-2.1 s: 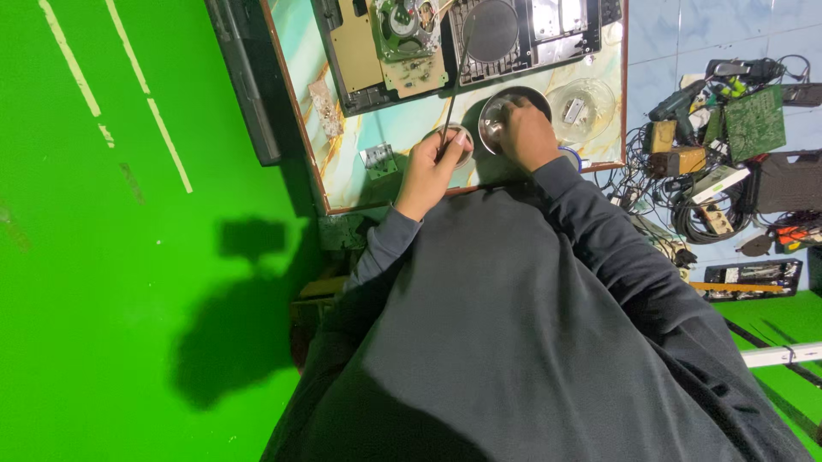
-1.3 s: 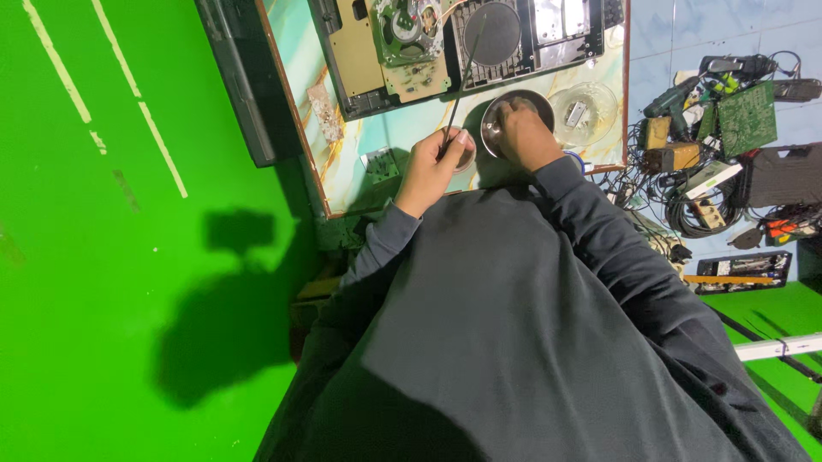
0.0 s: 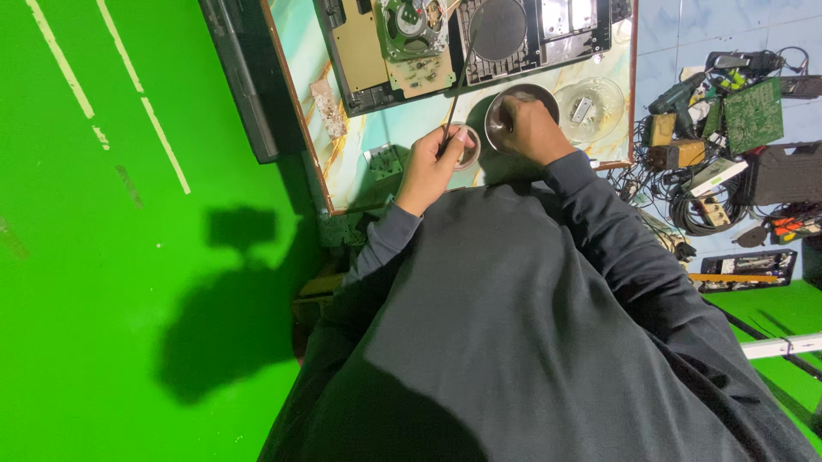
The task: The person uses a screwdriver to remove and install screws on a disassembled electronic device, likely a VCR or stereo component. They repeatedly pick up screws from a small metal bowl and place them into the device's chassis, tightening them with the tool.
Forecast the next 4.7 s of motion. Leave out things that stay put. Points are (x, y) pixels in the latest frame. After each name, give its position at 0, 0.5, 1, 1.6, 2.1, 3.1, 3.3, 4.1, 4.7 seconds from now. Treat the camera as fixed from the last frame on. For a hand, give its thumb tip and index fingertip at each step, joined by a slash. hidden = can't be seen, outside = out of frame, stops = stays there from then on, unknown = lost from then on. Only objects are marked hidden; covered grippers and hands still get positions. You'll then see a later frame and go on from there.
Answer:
long screwdriver with orange and black handle: (452, 113) (453, 117) (449, 118) (491, 180) (693, 186) outside outside outside outside
small metal screw: hidden hidden hidden (530, 145) (702, 170) outside outside hidden hidden
left hand: (463, 134)/(468, 144) (463, 139)/(467, 150) (458, 143)/(461, 154) (509, 155)/(516, 135) (679, 168)/(675, 167) outside outside outside outside
right hand: (499, 132)/(503, 108) (500, 130)/(495, 123) (502, 127)/(502, 114) (538, 150)/(539, 143) (715, 172)/(715, 164) outside outside outside outside

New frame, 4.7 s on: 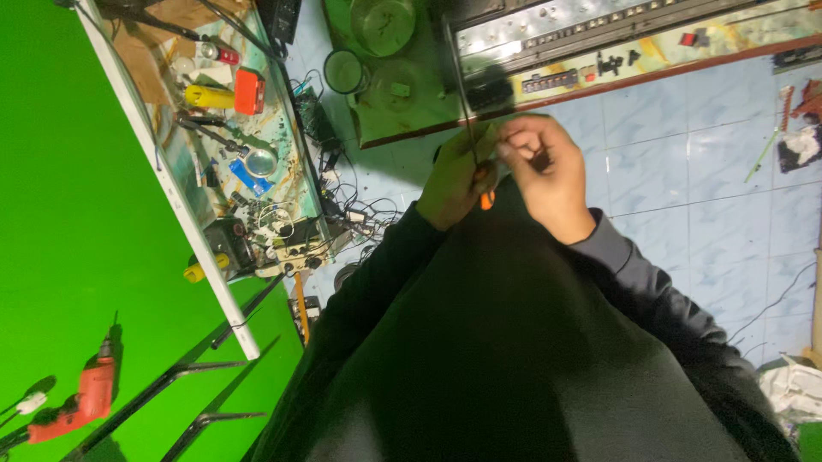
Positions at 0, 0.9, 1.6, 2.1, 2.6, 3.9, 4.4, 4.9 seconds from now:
long screwdriver with orange and black handle: (477, 154) (399, 211) (445, 293) (457, 315) (469, 301) (514, 205) (505, 173) (488, 155)
left hand: (488, 131)/(502, 135) (429, 176)/(443, 181) (447, 277)/(460, 289) (455, 304)/(467, 313) (469, 300)/(483, 303) (516, 206)/(519, 199) (511, 174)/(509, 169) (490, 159)/(491, 154)
right hand: (503, 149)/(510, 130) (550, 131)/(547, 145) (544, 244)/(538, 247) (534, 268)/(533, 271) (521, 247)/(517, 250) (504, 163)/(502, 162) (464, 136)/(464, 132) (457, 121)/(450, 118)

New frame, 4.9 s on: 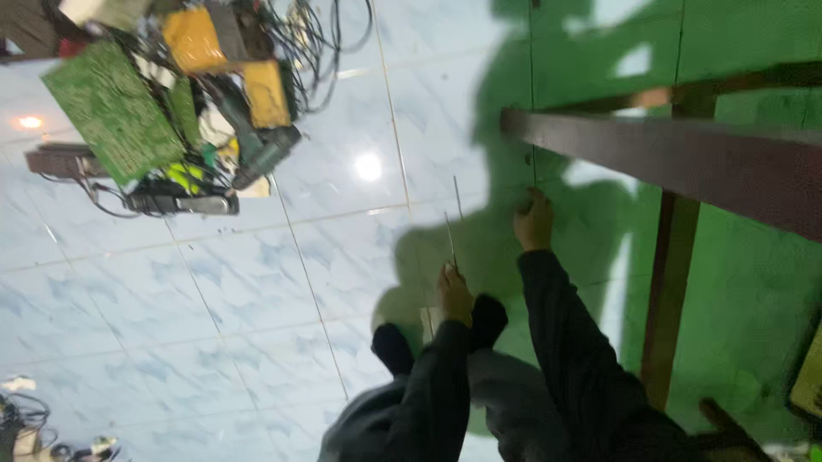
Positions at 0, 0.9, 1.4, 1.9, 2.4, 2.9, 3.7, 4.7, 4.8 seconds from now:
long screwdriver with orange and black handle: (455, 261) (464, 243) (462, 243) (457, 242) (459, 241) (453, 247) (438, 255) outside hidden
left hand: (449, 268)/(455, 263) (458, 251)/(466, 252) (457, 251)/(464, 263) (452, 248)/(459, 260) (453, 246)/(462, 257) (451, 251)/(460, 260) (433, 261)/(445, 266) outside unknown
right hand: (523, 204)/(531, 188) (510, 206)/(515, 202) (499, 226)/(502, 205) (499, 232)/(509, 204) (487, 232)/(503, 204) (511, 190)/(515, 187) (470, 215)/(473, 211) outside unknown

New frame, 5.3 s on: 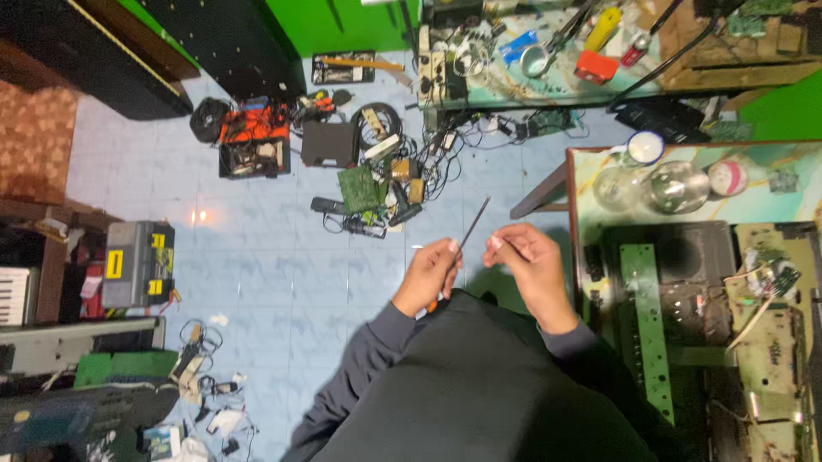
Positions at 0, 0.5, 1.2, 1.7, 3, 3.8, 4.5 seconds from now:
long screwdriver with orange and black handle: (456, 254) (522, 233) (550, 212) (595, 234) (654, 188) (655, 201) (672, 196)
left hand: (451, 244)/(454, 267) (529, 220)/(533, 226) (569, 210)/(568, 220) (601, 230)/(600, 240) (668, 189)/(661, 201) (662, 196)/(658, 206) (682, 194)/(675, 204)
right hand: (496, 243)/(493, 240) (547, 230)/(549, 223) (571, 246)/(579, 246) (630, 286)/(639, 285) (646, 257)/(653, 254) (628, 256)/(626, 260) (625, 263)/(627, 264)

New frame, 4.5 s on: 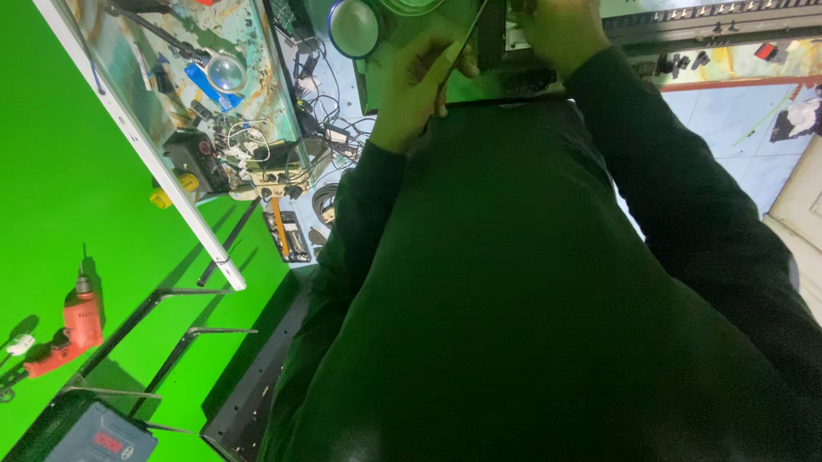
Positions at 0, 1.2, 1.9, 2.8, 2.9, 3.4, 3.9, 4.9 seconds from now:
long screwdriver with orange and black handle: (455, 62) (455, 63) (438, 123) (780, 113) outside outside outside outside
small metal screw: hidden hidden hidden hidden hidden hidden (641, 34) (647, 63)
left hand: (453, 51)/(466, 49) (446, 53)/(459, 43) (451, 92)/(457, 89) (516, 63)/(524, 41) (531, 56)/(538, 37) (574, 41)/(575, 19) (590, 28)/(610, 4) (607, 72)/(616, 46)
right hand: (526, 11)/(528, 5) (528, 20)/(525, 17) (478, 68)/(484, 29) (603, 86)/(602, 83) (626, 87)/(625, 81) (681, 48)/(682, 35) (720, 54)/(711, 30) (689, 73)/(691, 57)

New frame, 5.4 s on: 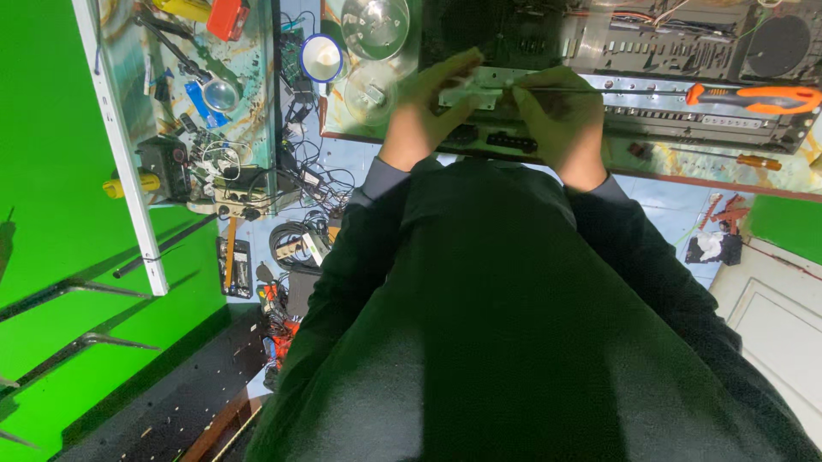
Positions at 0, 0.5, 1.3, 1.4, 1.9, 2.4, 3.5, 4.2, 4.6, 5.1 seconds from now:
long screwdriver with orange and black handle: (674, 94) (564, 93) (520, 116) (521, 118) (511, 118) (498, 119) (471, 103) (435, 116) (428, 123) (461, 71)
left hand: (470, 104)/(470, 58) (436, 82)/(434, 70) (441, 75)/(436, 74) (441, 75)/(436, 75) (441, 77)/(435, 76) (441, 78)/(435, 76) (432, 78)/(426, 76) (437, 123)/(450, 81) (433, 119)/(444, 86) (462, 116)/(479, 79)
right hand: (519, 93)/(523, 87) (475, 83)/(477, 81) (456, 82)/(458, 78) (457, 87)/(459, 79) (454, 87)/(458, 79) (451, 88)/(452, 76) (447, 81)/(446, 71) (440, 95)/(445, 86) (449, 95)/(441, 81) (458, 107)/(444, 74)

